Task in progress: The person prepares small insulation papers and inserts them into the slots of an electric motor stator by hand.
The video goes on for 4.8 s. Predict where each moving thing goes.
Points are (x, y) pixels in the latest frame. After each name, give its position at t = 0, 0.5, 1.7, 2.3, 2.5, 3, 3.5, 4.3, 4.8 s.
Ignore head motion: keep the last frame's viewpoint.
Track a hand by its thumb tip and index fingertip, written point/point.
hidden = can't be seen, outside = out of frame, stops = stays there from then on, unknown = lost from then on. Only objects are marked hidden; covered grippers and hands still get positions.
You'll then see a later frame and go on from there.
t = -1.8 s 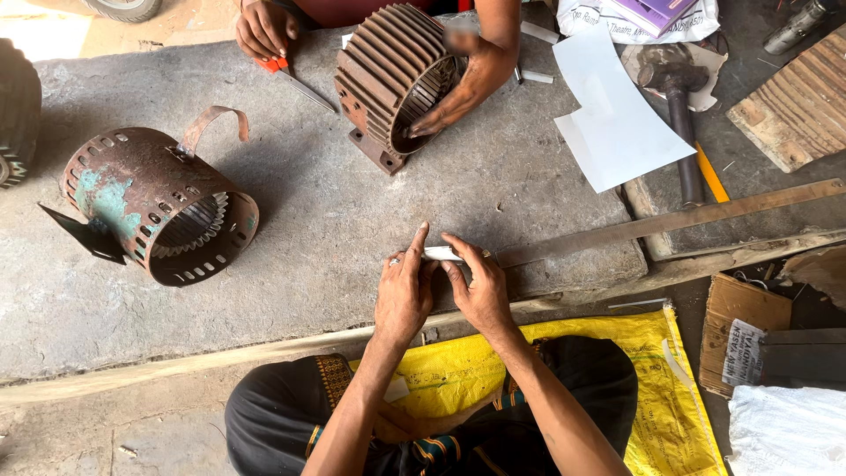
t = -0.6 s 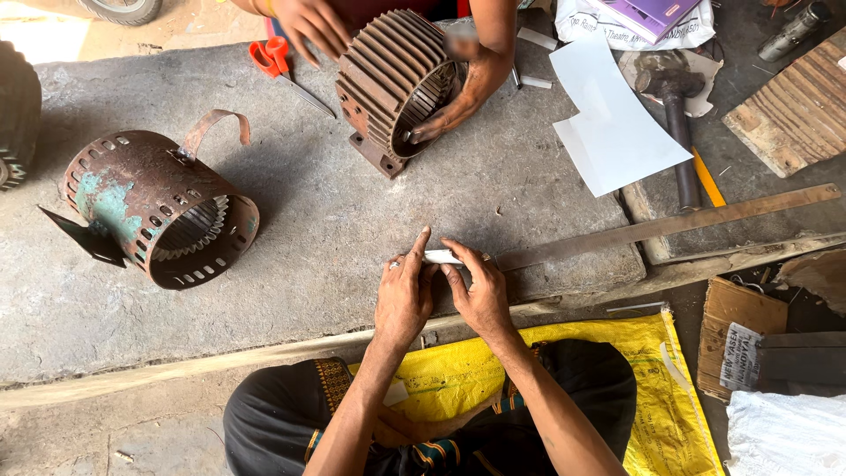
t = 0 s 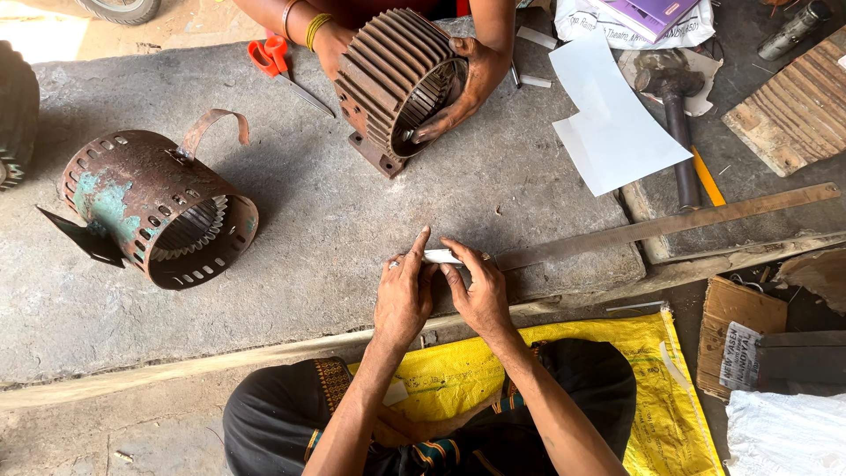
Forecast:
left hand: (430, 269)/(422, 228) (430, 268)/(422, 227) (429, 268)/(422, 226) (429, 269)/(422, 229) (429, 272)/(422, 229) (428, 277)/(424, 235) (429, 280)/(423, 239) (433, 283)/(423, 248) (497, 323)/(496, 290)
right hand: (443, 266)/(446, 242) (442, 266)/(445, 243) (442, 265)/(444, 241) (440, 268)/(444, 243) (444, 267)/(446, 243) (444, 270)/(447, 245) (446, 284)/(444, 260) (446, 273)/(444, 261) (441, 292)/(443, 274)

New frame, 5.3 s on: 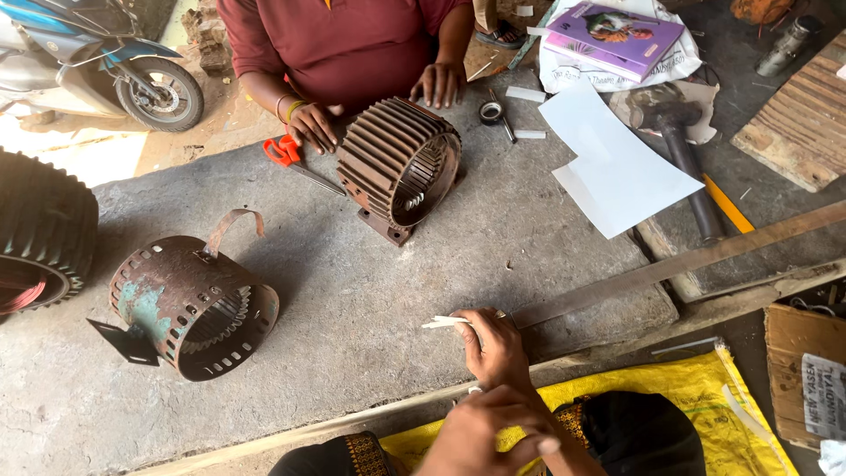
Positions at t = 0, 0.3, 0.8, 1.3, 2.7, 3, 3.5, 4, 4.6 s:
bunch of small white insulation papers: (446, 321) (444, 321) (448, 326) (402, 262) (394, 250) stops
left hand: (540, 451)/(531, 429) (342, 358)/(384, 347) (299, 381)/(344, 367) (283, 157)/(328, 162) (343, 180)/(353, 196) (341, 179)/(352, 185) (341, 182)/(353, 187) (342, 185)/(353, 192) (347, 179)/(363, 185)
right hand: (460, 324)/(459, 316) (459, 323)/(456, 315) (462, 329)/(460, 321) (410, 264)/(413, 257) (402, 253)/(400, 234) (403, 253)/(400, 233) (402, 252)/(398, 228) (403, 252)/(399, 230) (400, 254)/(398, 236)

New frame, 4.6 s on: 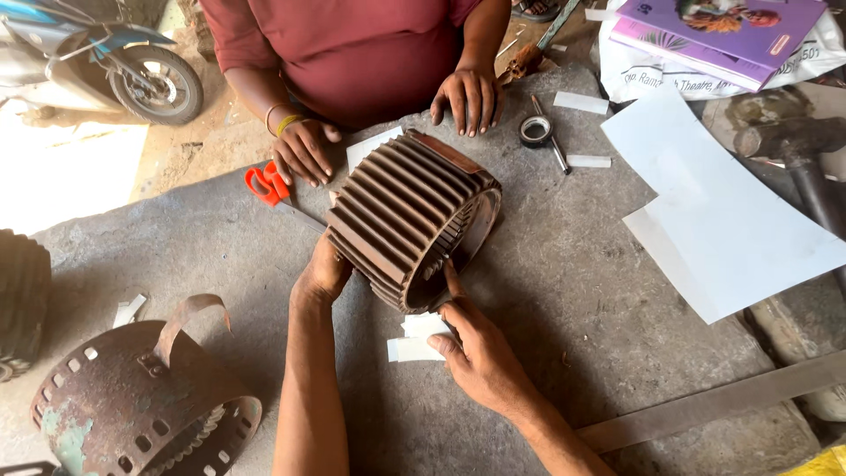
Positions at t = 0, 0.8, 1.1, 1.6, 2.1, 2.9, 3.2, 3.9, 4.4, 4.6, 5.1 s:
bunch of small white insulation papers: (419, 338) (421, 341) (421, 341) (422, 340) (422, 342) (421, 340) (422, 340) (464, 295) (494, 281) (473, 304) (450, 298)
left hand: (351, 216)/(373, 215) (344, 215)/(370, 220) (344, 216)/(368, 217) (344, 216)/(370, 219) (345, 216)/(369, 220) (344, 215)/(368, 217) (345, 215)/(370, 217) (309, 370)/(336, 324) (399, 471)/(389, 434) (397, 401)/(389, 374) (432, 395)/(420, 370)
right hand: (430, 339)/(426, 309) (434, 342)/(428, 310) (434, 342)/(428, 311) (435, 342)/(430, 313) (435, 341)/(431, 316) (434, 340)/(429, 310) (435, 338)/(430, 310) (481, 301)/(478, 288) (510, 292)/(507, 272) (491, 303)/(489, 283) (467, 296)/(466, 259)

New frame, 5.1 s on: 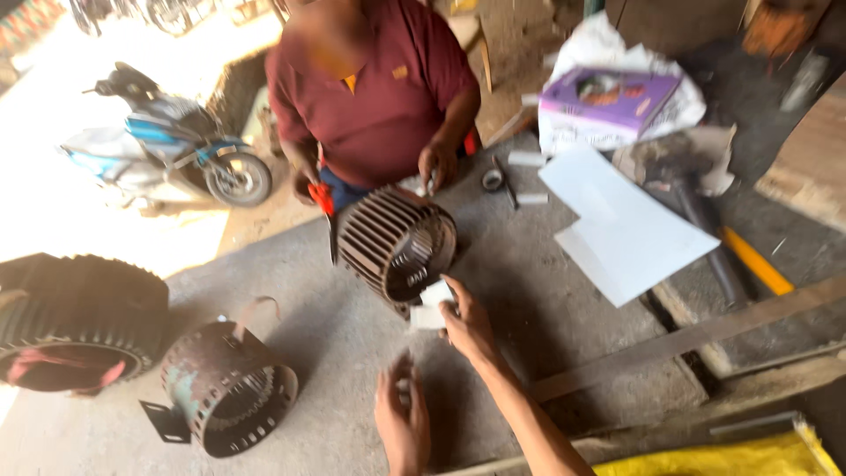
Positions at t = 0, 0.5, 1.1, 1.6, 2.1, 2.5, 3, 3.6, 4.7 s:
bunch of small white insulation papers: (431, 305) (429, 379) outside (496, 455) (445, 412) (428, 405) (429, 405) (432, 406) (444, 407)
left hand: (413, 377)/(407, 361) (442, 393)/(419, 368) (437, 402)/(425, 382) (407, 417)/(412, 384) (431, 438)/(401, 394) (435, 431)/(387, 387) (424, 425)/(403, 395) (428, 420)/(393, 382) (439, 422)/(422, 388)
right hand: (442, 303)/(444, 278) (442, 400)/(425, 349) outside/(502, 470) (518, 471)/(520, 427) (460, 418)/(461, 389) (457, 414)/(445, 386) (462, 413)/(437, 379) (461, 408)/(438, 374) (463, 431)/(465, 383)

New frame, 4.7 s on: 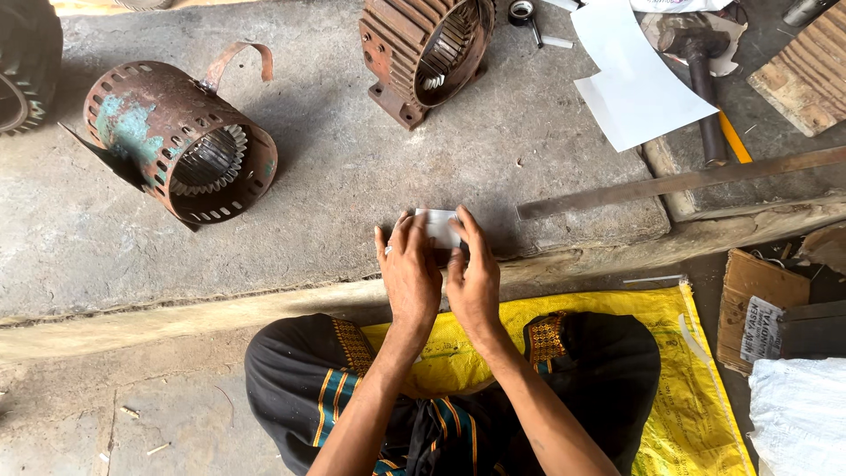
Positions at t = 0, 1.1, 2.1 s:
right hand: (453, 250)/(466, 207) (456, 247)/(448, 212) (461, 247)/(464, 230)

